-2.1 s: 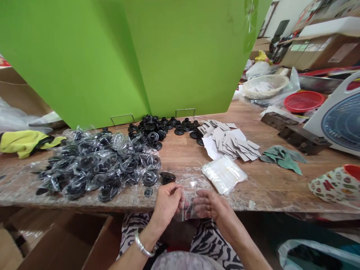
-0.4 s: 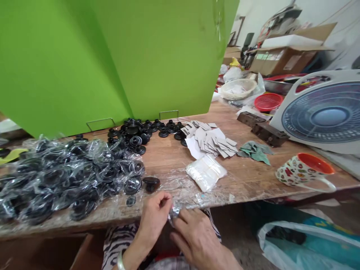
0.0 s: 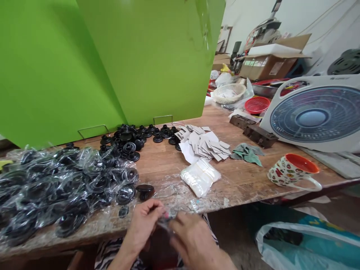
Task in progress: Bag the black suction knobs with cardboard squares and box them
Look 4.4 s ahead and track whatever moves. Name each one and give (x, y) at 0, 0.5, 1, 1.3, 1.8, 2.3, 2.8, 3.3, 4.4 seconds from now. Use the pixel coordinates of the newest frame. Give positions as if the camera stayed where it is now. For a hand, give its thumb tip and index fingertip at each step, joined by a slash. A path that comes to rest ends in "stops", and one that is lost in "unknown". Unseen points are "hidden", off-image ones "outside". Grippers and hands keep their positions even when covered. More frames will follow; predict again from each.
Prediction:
black suction knob: (158, 138) (158, 138) (154, 145) (161, 170) (176, 200) stops
small clear plastic bag: (164, 224) (161, 212) (162, 216) (162, 218) (166, 227) (171, 223) (163, 235) (171, 244) (161, 241)
left hand: (166, 210)/(164, 215) (153, 198)/(156, 201) unknown
right hand: (171, 241)/(167, 229) (166, 156)/(164, 154) (151, 143)/(153, 140) (162, 167)/(160, 165) (180, 196)/(176, 188) (176, 197)/(181, 200) (177, 199)/(180, 190) (180, 225)/(179, 235) (275, 188)/(272, 190)

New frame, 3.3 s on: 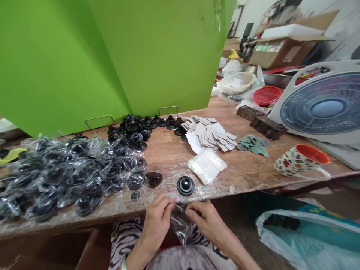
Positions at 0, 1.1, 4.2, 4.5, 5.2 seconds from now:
small clear plastic bag: (181, 223) (172, 221) (156, 212) (170, 215) (163, 206)
left hand: (173, 202)/(176, 208) (167, 198)/(167, 198) (150, 186)/(149, 184) (164, 184)/(166, 188) (150, 189)/(153, 193)
right hand: (189, 208)/(188, 216) (282, 176)/(279, 178) unknown

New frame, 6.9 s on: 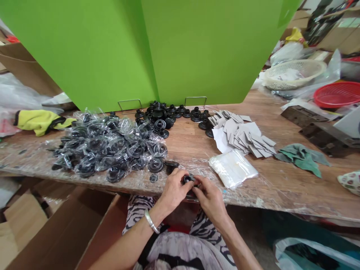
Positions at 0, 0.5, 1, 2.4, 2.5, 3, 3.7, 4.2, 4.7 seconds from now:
black suction knob: (188, 182) (192, 183) (197, 187) (196, 188) (196, 188) (192, 184) (198, 182) (196, 187) (189, 185)
small clear plastic bag: (190, 190) (195, 190) (201, 191) (201, 191) (202, 191) (198, 188) (198, 186) (196, 184) (188, 185)
left hand: (191, 182)/(190, 175) (189, 177)/(191, 178) (194, 182)/(194, 179) (189, 193)/(192, 184) (189, 193)/(192, 184) (188, 189)/(190, 177) (196, 182)/(194, 182) (192, 175)/(188, 183) (179, 165)/(182, 169)
right hand: (198, 186)/(194, 178) (200, 187)/(198, 183) (207, 186)/(205, 191) (208, 183)/(204, 187) (208, 184)/(206, 186) (206, 190)/(203, 195) (210, 183)/(208, 188) (206, 182)/(205, 189) (202, 185)/(200, 189)

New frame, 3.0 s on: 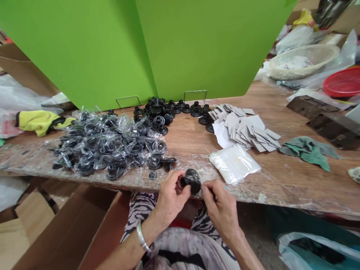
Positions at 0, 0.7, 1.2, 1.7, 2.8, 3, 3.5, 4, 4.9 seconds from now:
small clear plastic bag: (196, 185) (197, 183) (194, 182) (186, 183) hidden hidden hidden hidden hidden
small clear plastic bag: hidden hidden hidden hidden hidden (222, 161) (218, 174) (188, 186) (184, 191)
left hand: (187, 186)/(188, 174) (195, 179)/(193, 179) (189, 172)/(186, 181) (176, 162)/(179, 166) (178, 180)/(178, 186) (205, 188)/(208, 190) (211, 179)/(218, 176) (181, 175)/(183, 173) (180, 185)/(175, 192)
right hand: (204, 187)/(201, 192) (209, 180)/(207, 185) (204, 179)/(204, 186) (200, 182)/(199, 186) (230, 157)/(229, 163) (229, 155)/(229, 155) (226, 156)/(219, 161) (196, 180)/(196, 175) (188, 183)/(200, 188)

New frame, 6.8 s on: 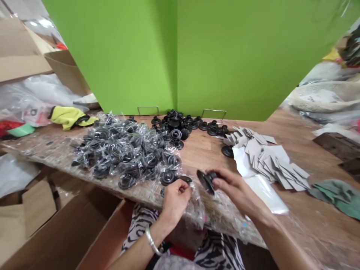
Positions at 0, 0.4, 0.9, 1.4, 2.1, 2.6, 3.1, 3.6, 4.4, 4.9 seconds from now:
black suction knob: (207, 181) (220, 214) (213, 210) hidden hidden hidden hidden hidden hidden hidden
black suction knob: (228, 151) (228, 151) (228, 151) (228, 151) (228, 151) (228, 151) (228, 151) (228, 151) (225, 148) (208, 171)
small clear plastic bag: (195, 208) (211, 219) (214, 214) hidden hidden hidden hidden hidden hidden hidden
small clear plastic bag: hidden hidden hidden (247, 188) (233, 198) (204, 216) (213, 218) (210, 218) (188, 203) (188, 212)
left hand: (189, 189)/(190, 193) (210, 202)/(212, 207) (212, 200)/(214, 208) (162, 146)/(162, 148) (209, 203)/(208, 194) (201, 193)/(199, 194) (213, 212)/(208, 208) (198, 204)/(204, 206) (182, 182)/(184, 186) (181, 188)/(185, 191)
right hand: (210, 176)/(204, 171) (227, 216)/(223, 207) (221, 213)/(224, 215) (241, 187)/(236, 187) (236, 182)/(232, 188) (220, 206)/(213, 199) (212, 210)/(216, 217) (213, 203)/(219, 208) (225, 153)/(221, 151) (213, 167)/(207, 167)

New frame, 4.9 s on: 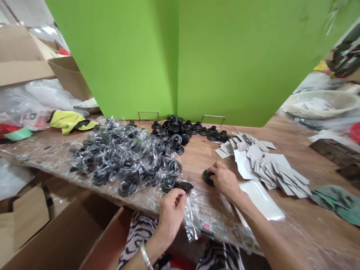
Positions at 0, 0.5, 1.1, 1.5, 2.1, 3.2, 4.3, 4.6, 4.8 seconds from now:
black suction knob: (209, 177) (217, 230) (227, 226) (220, 219) (216, 211) (218, 216) (243, 232) (243, 229) (232, 218)
small clear plastic bag: (191, 221) (203, 229) (215, 232) (212, 229) (220, 224) (224, 223) (237, 236) (237, 231) (234, 220)
left hand: (183, 195)/(187, 199) (196, 203)/(201, 205) (215, 215)/(218, 216) (211, 217)/(215, 222) (210, 207)/(205, 199) (209, 220)/(207, 209) (228, 219)/(228, 214) (234, 225)/(225, 214) (223, 219)/(221, 212)
right hand: (214, 173)/(209, 174) (219, 225)/(211, 211) (226, 222)/(230, 216) (220, 220)/(221, 218) (234, 226)/(231, 217) (235, 223)/(231, 224) (247, 226)/(239, 224) (243, 229)/(238, 232) (246, 236)/(241, 246)

